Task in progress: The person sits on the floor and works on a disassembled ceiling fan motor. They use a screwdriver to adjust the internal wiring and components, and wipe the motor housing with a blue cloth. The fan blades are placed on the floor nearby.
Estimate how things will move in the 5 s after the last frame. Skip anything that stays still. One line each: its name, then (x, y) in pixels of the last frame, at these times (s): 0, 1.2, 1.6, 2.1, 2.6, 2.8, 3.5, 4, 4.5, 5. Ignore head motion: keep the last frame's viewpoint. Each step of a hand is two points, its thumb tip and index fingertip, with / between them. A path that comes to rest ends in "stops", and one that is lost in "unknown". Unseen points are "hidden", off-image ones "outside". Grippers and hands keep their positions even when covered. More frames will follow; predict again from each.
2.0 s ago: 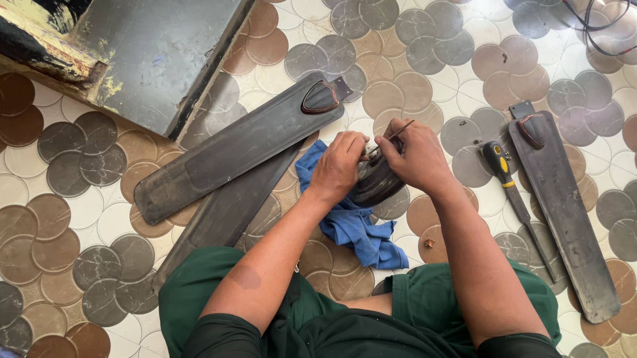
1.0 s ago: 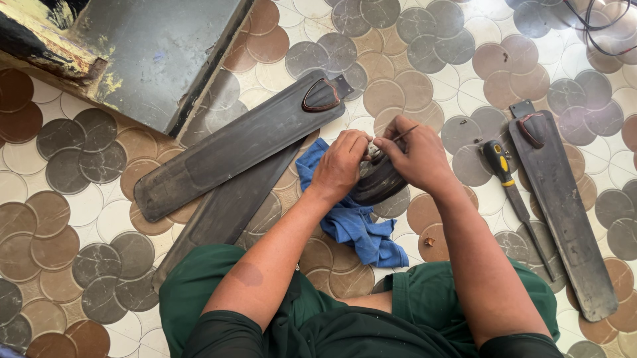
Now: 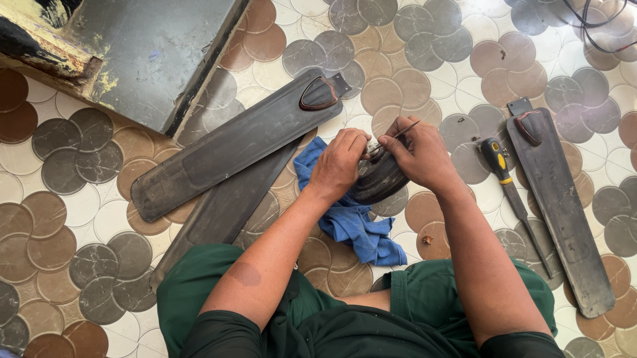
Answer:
round black fan motor: (376, 175) (372, 175) (371, 176) (384, 175) (398, 166) (410, 166) (414, 160) (427, 159) (443, 144) (477, 127)
thin metal screwdriver shaft: (400, 133) hidden (390, 134) (413, 133) (440, 150) (433, 148) (438, 156) (456, 164) (478, 174) (484, 188)
left hand: (363, 152)/(367, 141) (359, 149)/(364, 139) (362, 152)/(362, 143) (355, 168)/(375, 134) (397, 189)/(424, 172) (385, 184)/(411, 162) (375, 169)/(390, 151) (371, 170)/(391, 146) (381, 152)/(373, 126) (403, 187)/(404, 124)
right hand: (382, 140)/(392, 138) (368, 152)/(386, 149) (366, 139)/(388, 140) (391, 134)/(406, 139) (442, 143)/(442, 147) (433, 138)/(429, 144) (403, 172)/(406, 166) (445, 193)/(442, 178) (445, 213)/(449, 188) (423, 206)/(433, 209)

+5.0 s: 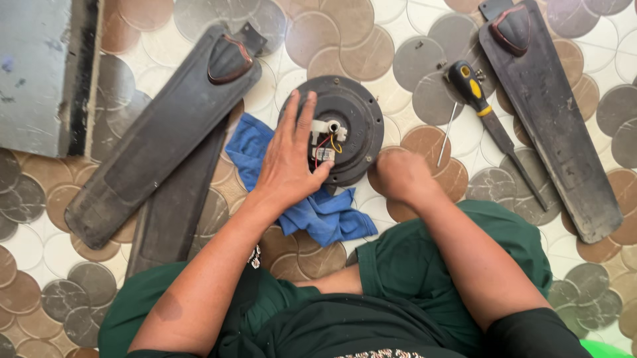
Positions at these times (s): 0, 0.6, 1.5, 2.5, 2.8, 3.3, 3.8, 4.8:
blue cloth: (311, 209) (311, 209) (311, 209) (288, 224) (241, 269) (183, 223) (197, 194) (230, 195)
left hand: (332, 164)/(309, 88) (319, 150)/(285, 92) (295, 131)/(252, 88) (242, 202)/(245, 177) (93, 240)/(171, 166) (229, 280)/(129, 246) (124, 175)/(142, 179) (166, 154)/(193, 150)
right hand: (374, 167)/(386, 168) (371, 124)/(371, 98) (352, 151)/(371, 69) (327, 223)/(328, 210) (230, 267)/(231, 250) (235, 183)/(241, 166) (248, 172)/(256, 127) (205, 248)/(181, 206)

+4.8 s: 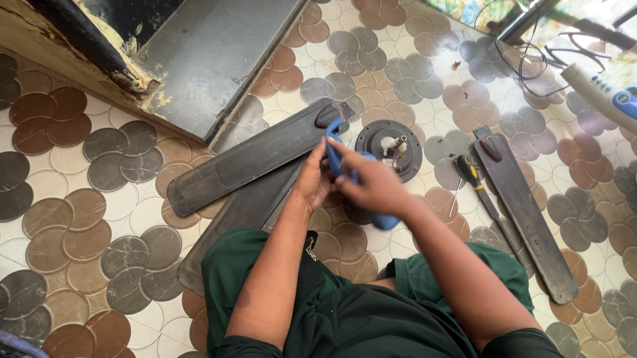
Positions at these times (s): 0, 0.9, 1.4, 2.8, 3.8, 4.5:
blue cloth: (353, 169) (343, 156) (386, 142) (368, 145) (378, 146) (348, 157)
left hand: (321, 146)/(334, 148) (343, 172)/(327, 137) (354, 154)/(342, 139) (319, 137)/(340, 121) (334, 144)/(352, 141) (310, 141)/(330, 134)
right hand: (344, 183)/(342, 157) (376, 137)/(372, 137) (424, 98)/(408, 105) (337, 166)/(328, 143) (345, 180)/(346, 154) (437, 145)/(379, 132)

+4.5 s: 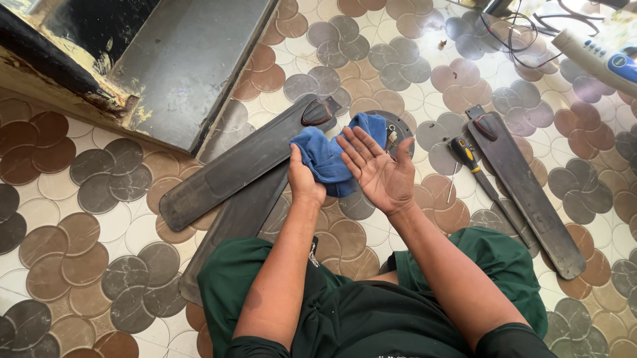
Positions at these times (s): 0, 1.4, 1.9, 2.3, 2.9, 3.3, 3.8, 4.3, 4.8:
blue cloth: (330, 157) (416, 166) (387, 172) (389, 233) (390, 201) (381, 223) (400, 232) (387, 230) (383, 188)
left hand: (291, 146)/(311, 137) (495, 194)/(460, 148) outside outside/(602, 200) outside outside (446, 342)/(436, 221) (366, 196)/(382, 193) (364, 175)/(381, 180)
right hand: (413, 137)/(356, 130) (443, 148)/(440, 151) (386, 187)/(391, 197) (398, 250)/(405, 258) (393, 217)/(401, 227) (405, 218)/(410, 225) (423, 214)/(415, 207) (437, 192)/(426, 190) (431, 192)/(428, 177)

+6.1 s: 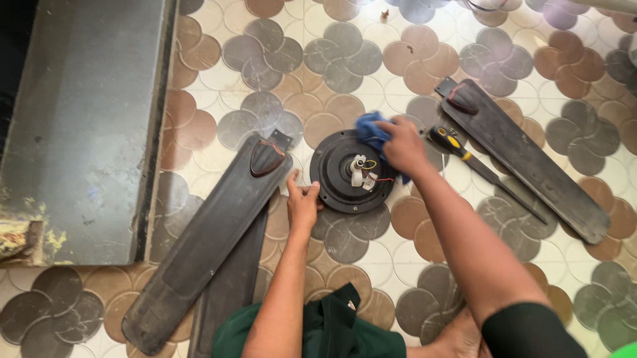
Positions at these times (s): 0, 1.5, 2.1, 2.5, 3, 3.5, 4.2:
blue cloth: (374, 131) (406, 190) (369, 184) (412, 189) (384, 171) (397, 187) (320, 224)
left hand: (317, 184)/(297, 170) (325, 180)/(307, 169) (325, 199)/(313, 180) (319, 187)/(308, 171) (321, 192)/(312, 176) (324, 196)/(311, 185) (301, 173)/(320, 194)
right hand: (391, 143)/(375, 125) (418, 195)/(403, 175) (377, 208)/(361, 185) (417, 187)/(419, 160) (383, 164)/(377, 137) (402, 184)/(398, 157) (335, 233)/(310, 210)

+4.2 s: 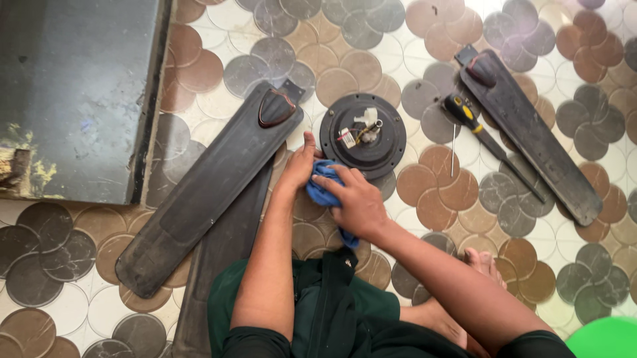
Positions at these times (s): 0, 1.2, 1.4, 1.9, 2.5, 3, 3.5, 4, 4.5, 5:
blue cloth: (326, 187) (412, 228) stops
thin metal screwdriver shaft: (453, 150) (483, 146) (465, 132) (363, 151) (325, 155) (330, 157) (332, 158) (326, 141) stops
left hand: (307, 130)/(323, 154) (308, 125)/(322, 129) (311, 124)/(324, 128) (325, 143)/(323, 138) (333, 158)/(323, 133) (336, 160)/(323, 139) (339, 165)/(322, 145) (329, 154)/(319, 134) (326, 147)/(320, 132) (331, 153)/(322, 133)
right hand: (341, 198)/(318, 171) (465, 141)/(474, 142) (456, 142)/(463, 145) (389, 170)/(387, 156) (349, 181)/(346, 162) (351, 189)/(350, 165) (349, 190)/(348, 163) (348, 181)/(346, 156) stops

